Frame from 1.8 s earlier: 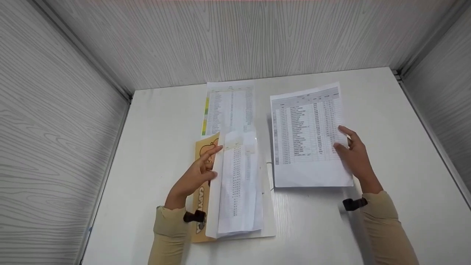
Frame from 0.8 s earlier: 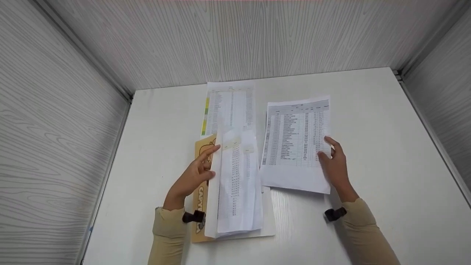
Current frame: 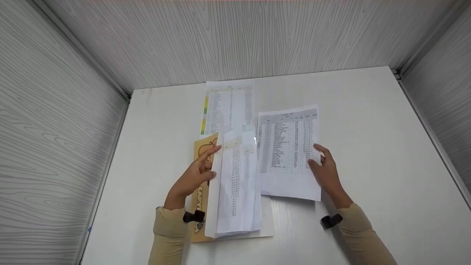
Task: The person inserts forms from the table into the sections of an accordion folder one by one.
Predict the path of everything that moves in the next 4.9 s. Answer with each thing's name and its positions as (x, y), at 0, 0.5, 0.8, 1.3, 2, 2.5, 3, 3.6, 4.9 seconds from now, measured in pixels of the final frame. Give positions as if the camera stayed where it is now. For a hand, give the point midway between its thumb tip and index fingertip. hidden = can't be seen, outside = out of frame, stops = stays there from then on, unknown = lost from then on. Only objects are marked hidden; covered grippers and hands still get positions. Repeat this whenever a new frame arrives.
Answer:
printed form with gray header: (288, 152) (287, 151) (281, 152) (283, 149) (287, 148) (289, 152) (285, 161) (287, 186) (271, 185)
right hand: (309, 147) (305, 146) (298, 147) (300, 146) (304, 147) (306, 150) (303, 157) (303, 176) (283, 172)

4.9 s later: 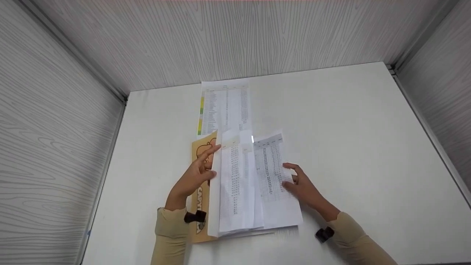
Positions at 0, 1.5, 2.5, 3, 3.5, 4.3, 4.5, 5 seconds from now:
right hand: (280, 170) (268, 165) (259, 169) (257, 172) (265, 157) (260, 127) (256, 124) (247, 120)

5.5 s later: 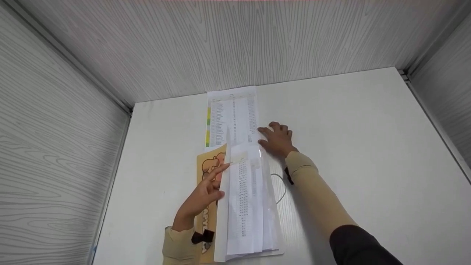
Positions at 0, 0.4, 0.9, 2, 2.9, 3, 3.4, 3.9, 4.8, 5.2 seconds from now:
printed form with yellow-green stripe: (233, 121) (253, 120) (284, 125) (307, 159) (304, 159) (302, 161) (308, 164) (311, 156) (300, 144) (298, 142)
left hand: (224, 175) (222, 176) (222, 176) (224, 177) (223, 174) (222, 174) (219, 174) (213, 174) (210, 172) (212, 170)
right hand: (257, 131) (281, 128) (312, 136) (332, 158) (321, 148) (322, 148) (329, 152) (337, 146) (323, 139) (324, 140)

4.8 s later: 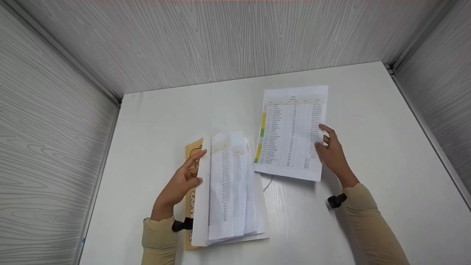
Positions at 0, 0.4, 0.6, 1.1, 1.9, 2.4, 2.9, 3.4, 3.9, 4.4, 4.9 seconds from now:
printed form with yellow-green stripe: (291, 133) (292, 133) (292, 133) (285, 144) (286, 152) (283, 138) (275, 149) (277, 152) (278, 172) (275, 177) (269, 177)
tan cartoon accordion folder: (222, 189) (223, 187) (224, 182) (224, 181) (221, 178) stops
left hand: (202, 162) (204, 160) (205, 154) (205, 153) (203, 150) stops
right hand: (314, 130) (314, 130) (316, 129) (308, 139) (308, 145) (303, 135) (296, 142) (298, 143) (296, 158) (293, 165) (286, 163)

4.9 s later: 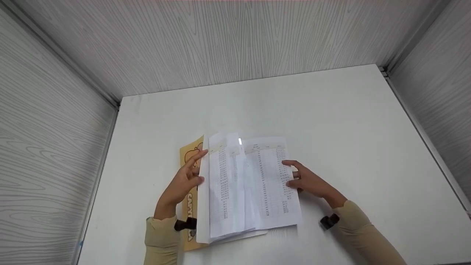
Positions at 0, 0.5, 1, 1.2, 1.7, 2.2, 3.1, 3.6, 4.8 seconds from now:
printed form with yellow-green stripe: (265, 183) (269, 183) (258, 182) (259, 182) (251, 183) (249, 184) (241, 184) hidden hidden
left hand: (203, 161) (202, 162) (202, 162) (203, 162) (203, 161) (203, 161) (203, 160) (203, 161) (228, 164)
right hand: (281, 170) (283, 169) (269, 169) (274, 164) (262, 165) (258, 165) (246, 170) (250, 170) (251, 173)

